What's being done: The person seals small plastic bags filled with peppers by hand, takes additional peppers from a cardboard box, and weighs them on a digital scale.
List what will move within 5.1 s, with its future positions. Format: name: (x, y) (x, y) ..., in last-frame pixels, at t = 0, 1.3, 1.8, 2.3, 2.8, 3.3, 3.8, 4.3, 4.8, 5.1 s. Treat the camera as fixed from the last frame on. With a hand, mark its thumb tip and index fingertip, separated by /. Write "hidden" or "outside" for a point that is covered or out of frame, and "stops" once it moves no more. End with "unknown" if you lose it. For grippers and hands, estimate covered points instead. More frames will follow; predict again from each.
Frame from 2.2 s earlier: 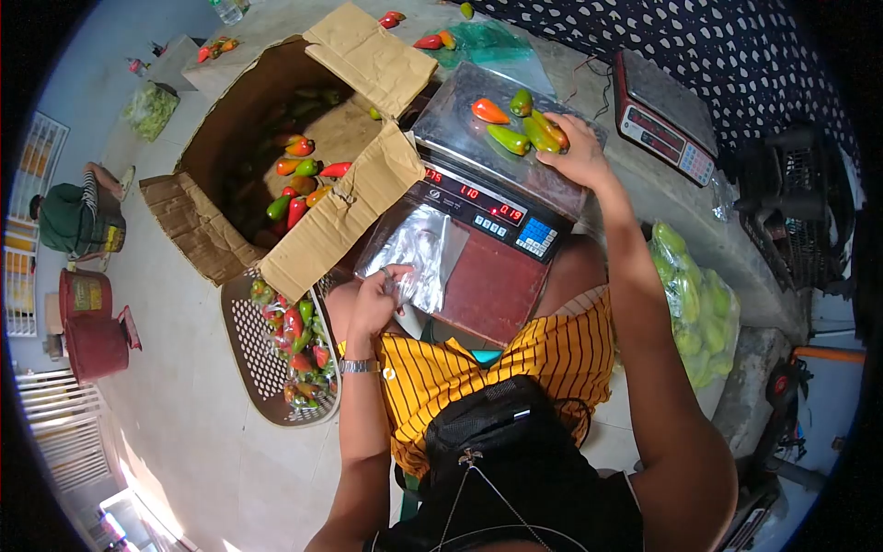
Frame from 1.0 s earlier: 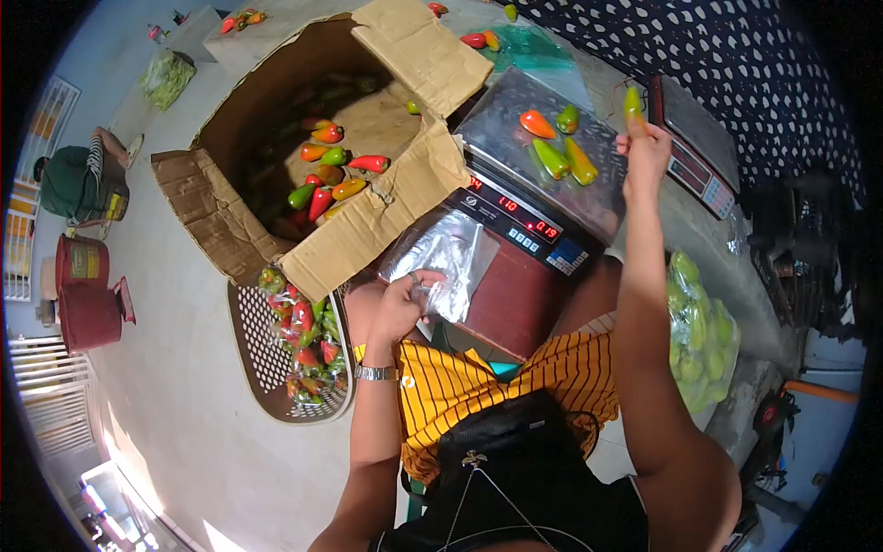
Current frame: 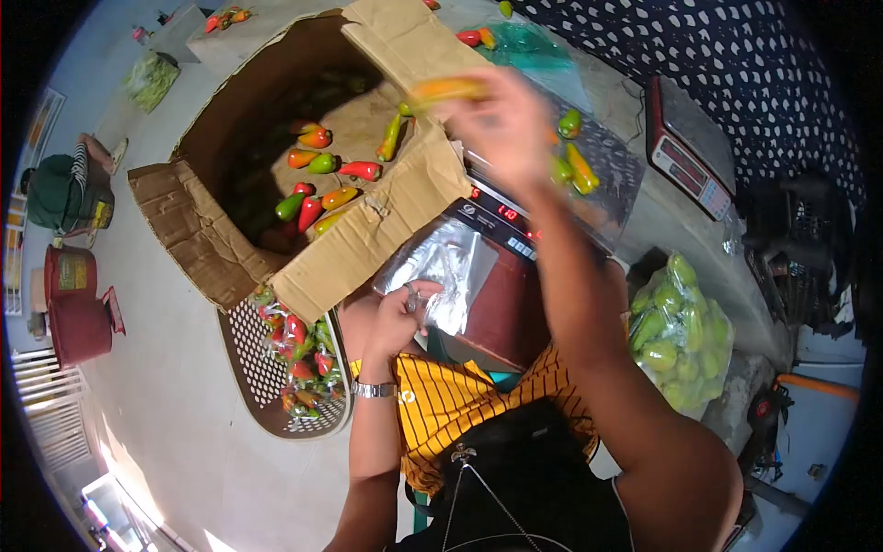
small clear plastic bag: (439, 273) (443, 277) (442, 276) (461, 281) (497, 251) (516, 277) (537, 277) (530, 276) (520, 295) (511, 274)
orange pepper: (448, 91) (602, 153) (586, 148) (590, 201) (590, 272) (535, 304) hidden hidden hidden hidden
red-orange pepper: (538, 129) (538, 129) (538, 129) (538, 129) (538, 129) (538, 129) (538, 129) (534, 125) (529, 256) (528, 273)
short green pepper: (570, 123) (570, 123) (570, 123) (570, 123) (570, 123) (570, 123) (570, 123) (557, 189) (532, 283) hidden
long green pepper: (560, 170) (560, 170) (560, 170) (548, 179) (574, 247) (530, 282) (534, 285) hidden hidden hidden
plump yellow-green pepper: (581, 168) (581, 168) (581, 168) (560, 163) (591, 220) (551, 282) (545, 270) hidden hidden hidden
left hand: (424, 311)/(441, 289) (429, 318)/(443, 295) (422, 317)/(441, 296) (446, 305)/(459, 286) (481, 270)/(481, 228) (518, 306)/(500, 258) (529, 304)/(516, 240) (521, 303)/(508, 224) (530, 306)/(502, 229) (499, 286)/(475, 227)
right hand: (441, 107)/(453, 77) (610, 154)/(620, 140) (579, 142)/(594, 140) (551, 200)/(568, 157) (605, 201)/(571, 215) (550, 268)/(537, 248) (546, 286)/(567, 236) (526, 139)/(534, 109) (539, 270)/(514, 251) (515, 278)/(529, 234)

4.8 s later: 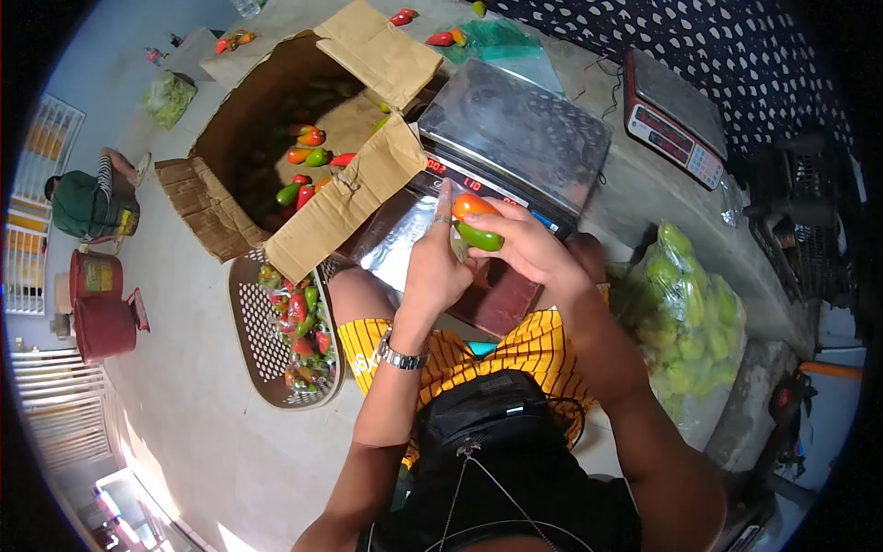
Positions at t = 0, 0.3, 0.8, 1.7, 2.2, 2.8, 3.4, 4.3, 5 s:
small clear plastic bag: (466, 246) (453, 224) (461, 241) (471, 244) (430, 283) (476, 281) (493, 344) (452, 285) (491, 241)
red-orange pepper: (472, 208) (472, 225) (462, 247) hidden hidden hidden hidden hidden (468, 259)
left hand: (478, 257)/(443, 186) (446, 238)/(417, 185) (426, 205)/(389, 220) (501, 179)/(466, 183) (467, 301)/(472, 255) (494, 312)/(494, 292) (500, 320)/(502, 327) (449, 289)/(441, 283) (453, 219)/(460, 224)
right hand: (474, 216)/(460, 207) (456, 227)/(467, 187) (512, 223)/(520, 214) (454, 242)/(460, 209) (462, 262)/(439, 240) (457, 269)/(450, 280) (530, 228)/(529, 282) (523, 261)/(531, 281) (502, 264)/(497, 284)

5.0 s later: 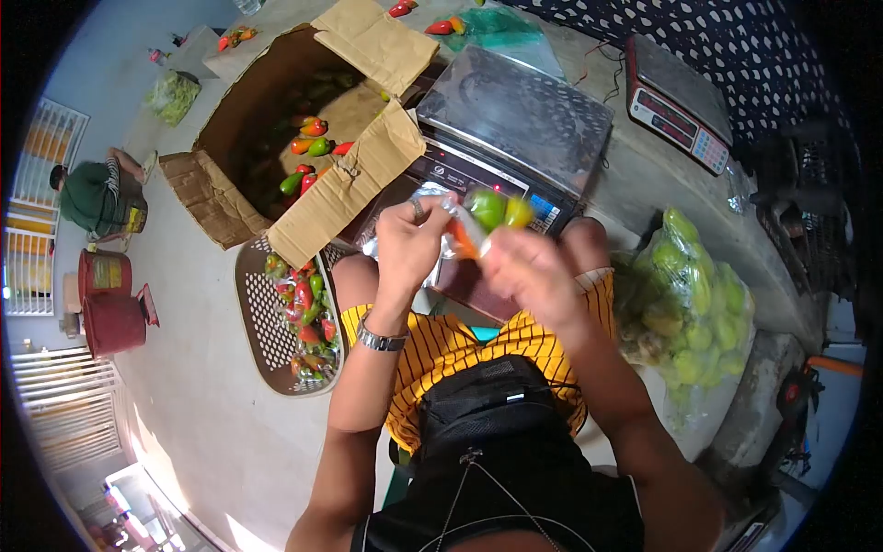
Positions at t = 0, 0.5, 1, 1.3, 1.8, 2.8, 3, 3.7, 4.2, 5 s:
small clear plastic bag: (486, 221) (532, 231) (506, 285) (537, 223) (538, 215) (518, 232) (494, 293) (484, 259) (491, 267) (492, 289)
orange pepper: hidden hidden hidden (566, 186) (567, 184) (534, 275) (525, 277) (499, 285) (482, 289) (500, 308)
red-orange pepper: (462, 239) (514, 255) (521, 224) (525, 205) (521, 202) (488, 244) (462, 278) (484, 257) (495, 263) (494, 279)
left hand: (449, 200)/(456, 205) (490, 209)/(497, 209) (491, 237)/(499, 236) (502, 209)/(506, 204) (488, 204)/(497, 197) (473, 216)/(485, 218) (487, 244)/(496, 238) (477, 236)/(484, 223) (489, 243)/(490, 233) (486, 255)/(488, 246)
right hand: (495, 242)/(491, 263) (472, 295)/(459, 308) (509, 240)/(498, 252) (482, 264)/(478, 288) (483, 260)/(467, 285) (482, 260)/(479, 255) (507, 248)/(510, 244) (501, 227)/(501, 223) (512, 234)/(503, 236) (505, 252)/(501, 238)

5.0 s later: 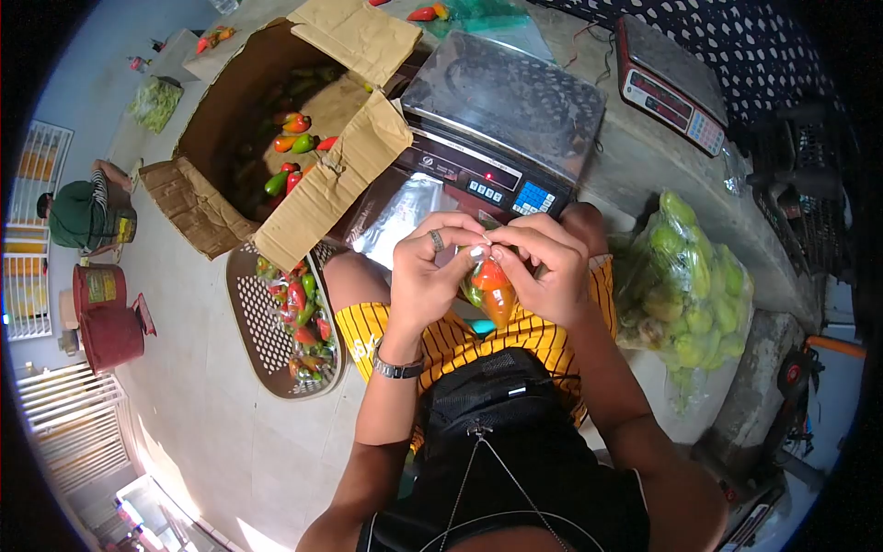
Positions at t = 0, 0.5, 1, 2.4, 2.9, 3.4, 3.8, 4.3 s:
small clear plastic bag: (488, 287) (486, 292) (484, 295) (492, 232) stops
orange pepper: (498, 306) (484, 318) (476, 315) (503, 221) (504, 222) (497, 221) stops
red-orange pepper: (490, 276) (489, 278) (486, 287) (490, 232) stops
right hand: (501, 248)/(496, 234) (502, 251)/(502, 238) (497, 260)/(507, 247) (482, 255)/(486, 240) (488, 249)/(492, 239) (484, 250)/(486, 240) (484, 253)/(487, 244) (485, 257)/(489, 246)

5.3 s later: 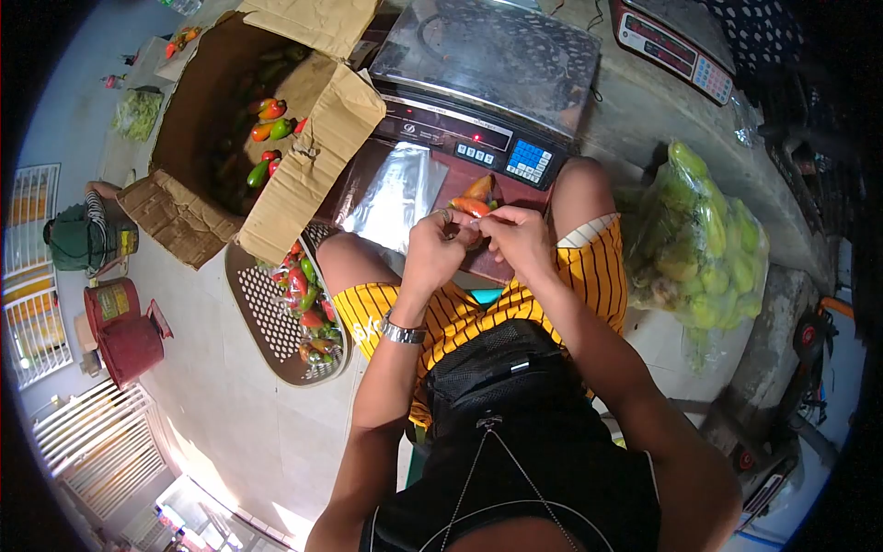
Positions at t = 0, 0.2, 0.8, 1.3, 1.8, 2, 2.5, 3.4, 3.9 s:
small clear plastic bag: (475, 201) (472, 201) (465, 200) (467, 199) (463, 201) (465, 200) (466, 207) (488, 245) (454, 258)
orange pepper: (479, 188) (475, 187) (466, 186) (464, 187) (463, 187) (465, 186) (459, 188) hidden hidden
red-orange pepper: (469, 206) (467, 207) (461, 206) (469, 206) (464, 205) (463, 204) (466, 207) (498, 242) (460, 258)
left hand: (469, 229)/(470, 225) (467, 229)/(466, 224) (463, 226)/(463, 222) (462, 222)/(458, 220) (466, 234)/(462, 217) (467, 235)/(461, 215) (454, 237)/(467, 224) (491, 234)/(489, 222) (456, 237)/(452, 232)
right hand: (482, 222)/(482, 222) (480, 223)/(478, 225) (472, 227)/(473, 223) (471, 225)/(474, 219) (475, 230)/(477, 217) (479, 234)/(479, 216) (475, 232)/(477, 215) (510, 219)/(492, 208) (552, 183)/(555, 188)

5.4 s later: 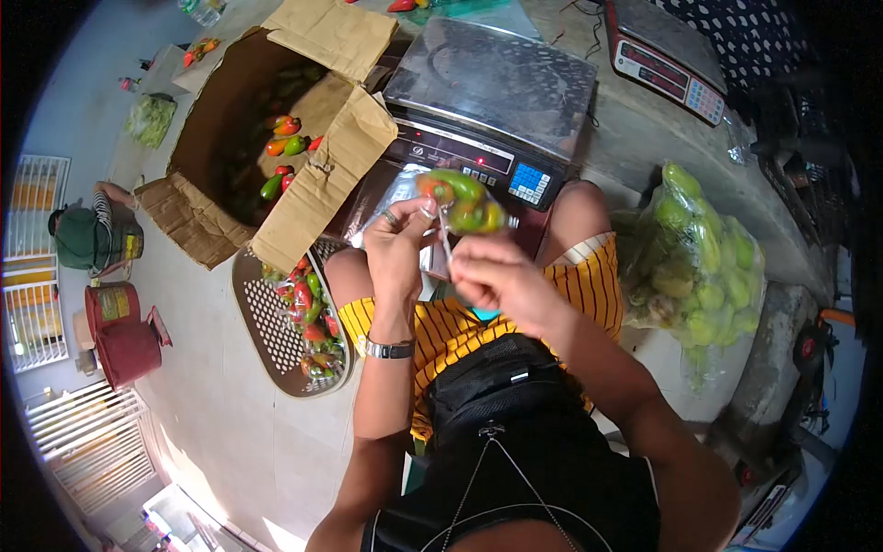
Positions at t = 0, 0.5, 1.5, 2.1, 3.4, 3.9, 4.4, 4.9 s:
small clear plastic bag: (461, 201) (468, 241) (458, 282) (465, 283) (486, 161) (494, 278) (482, 264) (486, 254)
orange pepper: hidden hidden (475, 310) (470, 311) (517, 161) hidden hidden hidden
red-orange pepper: (436, 190) (470, 227) (466, 267) (474, 266) (472, 192) (462, 258) (455, 234) (458, 234)
left hand: (428, 205)/(432, 201) (438, 212)/(438, 208) (465, 229)/(461, 227) (465, 231)/(463, 227) (439, 199)/(453, 177) (475, 236)/(478, 220) (473, 238)/(475, 229) (474, 237)/(476, 230)
right hand: (458, 263)/(459, 278) (521, 217)/(513, 228) (514, 234)/(504, 239) (499, 233)/(494, 223) (476, 226)/(478, 209) (502, 232)/(497, 218) (490, 235)/(491, 226) (486, 233)/(488, 227)

